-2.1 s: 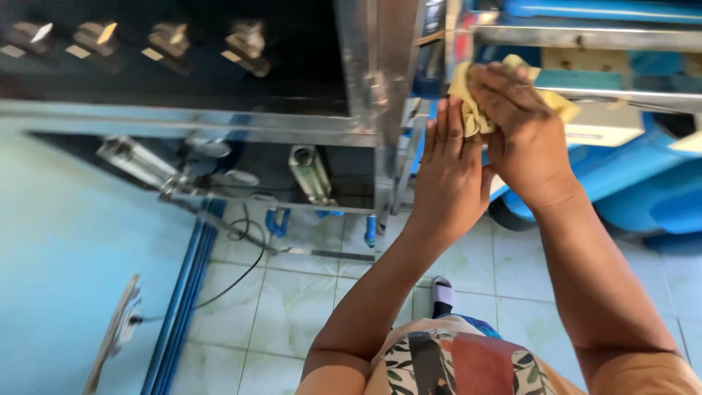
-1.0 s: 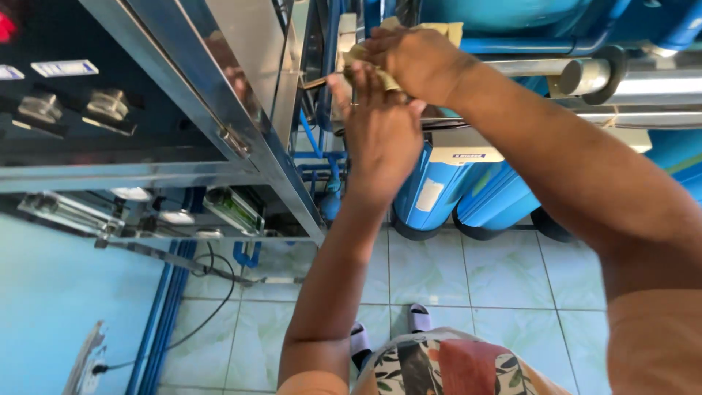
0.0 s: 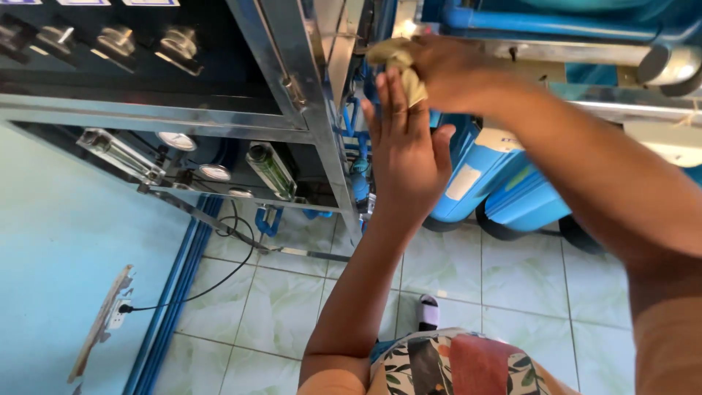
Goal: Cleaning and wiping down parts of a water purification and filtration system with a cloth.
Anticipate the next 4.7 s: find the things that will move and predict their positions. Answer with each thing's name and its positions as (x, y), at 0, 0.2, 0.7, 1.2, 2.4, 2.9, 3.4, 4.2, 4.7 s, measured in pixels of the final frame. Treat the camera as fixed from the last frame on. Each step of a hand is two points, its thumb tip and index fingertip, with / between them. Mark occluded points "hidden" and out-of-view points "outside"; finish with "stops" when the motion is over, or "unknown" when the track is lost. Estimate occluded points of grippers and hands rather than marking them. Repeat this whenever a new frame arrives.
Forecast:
yellow cleaning cloth: (400, 68) (409, 79) (582, 109) (505, 144) (300, 115) (341, 193) (352, 123) (358, 130) (329, 109)
left hand: (449, 124)/(419, 89) (464, 141)/(434, 96) (580, 235)/(579, 194) (493, 218)/(481, 173) (328, 206)/(294, 145) (370, 234)/(345, 202) (390, 188)/(373, 145) (392, 213)/(357, 162) unknown
right hand: (415, 74)/(409, 54) (434, 88)/(422, 75) (603, 145)/(579, 107) (490, 153)/(513, 120) (328, 135)/(335, 86) (357, 206)/(352, 181) (357, 94)/(341, 73) (377, 108)/(340, 90) outside

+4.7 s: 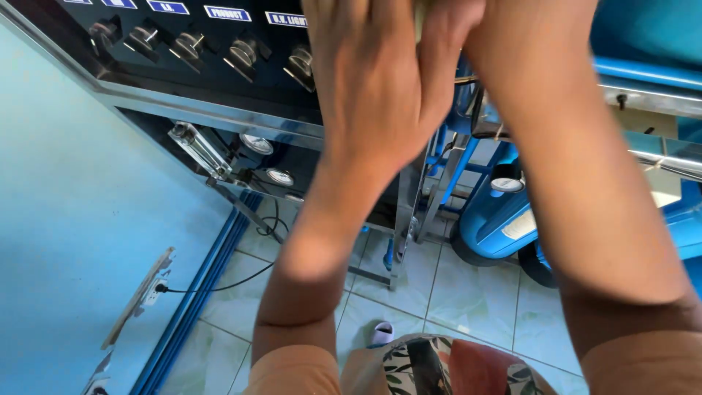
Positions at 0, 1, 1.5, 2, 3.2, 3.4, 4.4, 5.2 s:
yellow cleaning cloth: (431, 137) (377, 85) (395, 203) hidden (221, 118) (138, 95) (290, 110) (152, 93)
right hand: (464, 6)/(480, 22) (429, 102)/(423, 57) (406, 221)/(412, 196) unknown

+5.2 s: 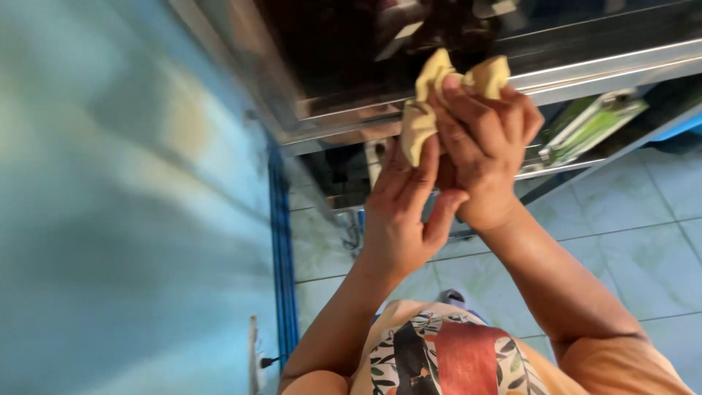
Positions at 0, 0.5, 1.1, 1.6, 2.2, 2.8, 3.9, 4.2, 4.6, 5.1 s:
yellow cleaning cloth: (439, 97) (311, 131) (652, 47) outside (610, 163) (647, 106) (600, 124) (527, 131) (506, 153) (512, 141)
left hand: (465, 192)/(436, 136) (348, 218)/(325, 165) (667, 159)/(644, 112) outside (601, 225)/(587, 190) (634, 162)/(625, 135) (545, 194)/(546, 162) (473, 189)/(479, 170) (484, 200)/(484, 188) (500, 197)/(497, 167)
right hand: (430, 137)/(435, 98) (319, 156)/(315, 116) (629, 83)/(665, 26) outside (614, 179)/(628, 158) (629, 134)/(655, 101) (578, 145)/(595, 119) (498, 156)/(505, 135) (513, 176)/(507, 156) (500, 159)/(520, 141)

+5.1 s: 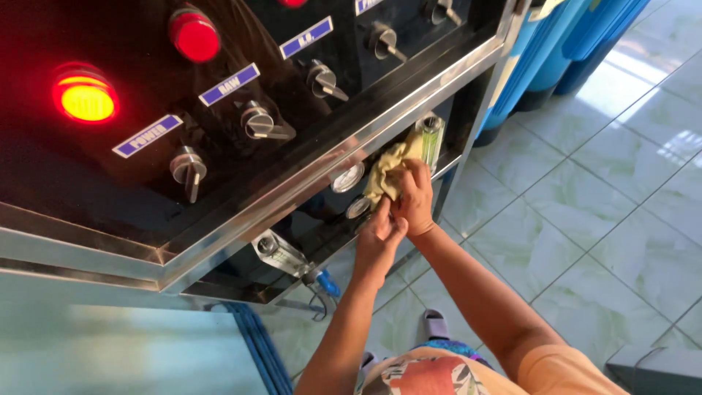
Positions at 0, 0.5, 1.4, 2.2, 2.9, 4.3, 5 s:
yellow cleaning cloth: (389, 172) (395, 154) (323, 212) (303, 225) (354, 225) (439, 186) (329, 257)
left hand: (404, 219)/(393, 194) (412, 214)/(394, 179) (354, 274)/(340, 245) (332, 256)/(316, 229) (379, 244)/(353, 235) (432, 217)/(424, 206) (331, 303)/(330, 291)
right hand: (390, 189)/(394, 170) (399, 170)/(406, 145) (331, 216)/(328, 204) (314, 239)/(306, 223) (366, 254)/(352, 240) (453, 190)/(444, 184) (333, 273)/(324, 264)

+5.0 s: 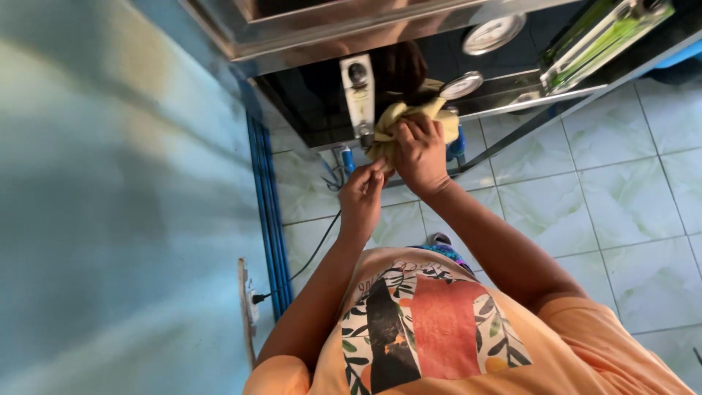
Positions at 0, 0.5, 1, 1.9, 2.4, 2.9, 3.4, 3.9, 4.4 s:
yellow cleaning cloth: (404, 124) (415, 76) (390, 124) (303, 104) (323, 140) (284, 101) (301, 135) (281, 85) (310, 136)
left hand: (381, 173)/(384, 162) (406, 154)/(407, 124) (395, 173)/(393, 150) (279, 191)/(284, 165) (310, 192)/(307, 173) (277, 169)/(285, 148) (293, 177)/(298, 161) (262, 160)/(273, 127) (302, 182)/(306, 163)
right hand: (398, 144)/(395, 129) (441, 71)/(445, 55) (402, 138)/(391, 120) (276, 139)/(261, 120) (315, 156)/(315, 136) (287, 128)/(285, 100) (294, 156)/(302, 129) (279, 122)/(283, 92) (302, 156)/(305, 130)

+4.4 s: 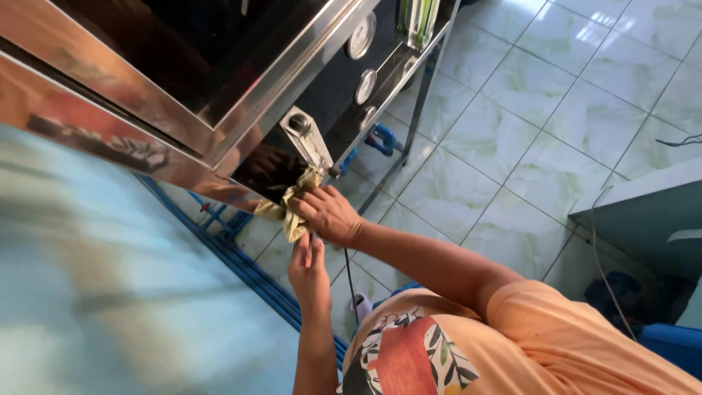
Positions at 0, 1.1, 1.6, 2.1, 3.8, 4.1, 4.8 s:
yellow cleaning cloth: (296, 204) (351, 142) (357, 139) (326, 180) hidden hidden (250, 201)
left hand: (318, 242)/(307, 228) (373, 189)/(356, 175) (368, 196)/(349, 184) (333, 213)/(324, 204) outside (47, 123)/outside (262, 224)/(247, 211)
right hand: (302, 224)/(290, 202) (374, 152)/(362, 144) (371, 144)/(360, 128) (349, 182)/(338, 173) unknown

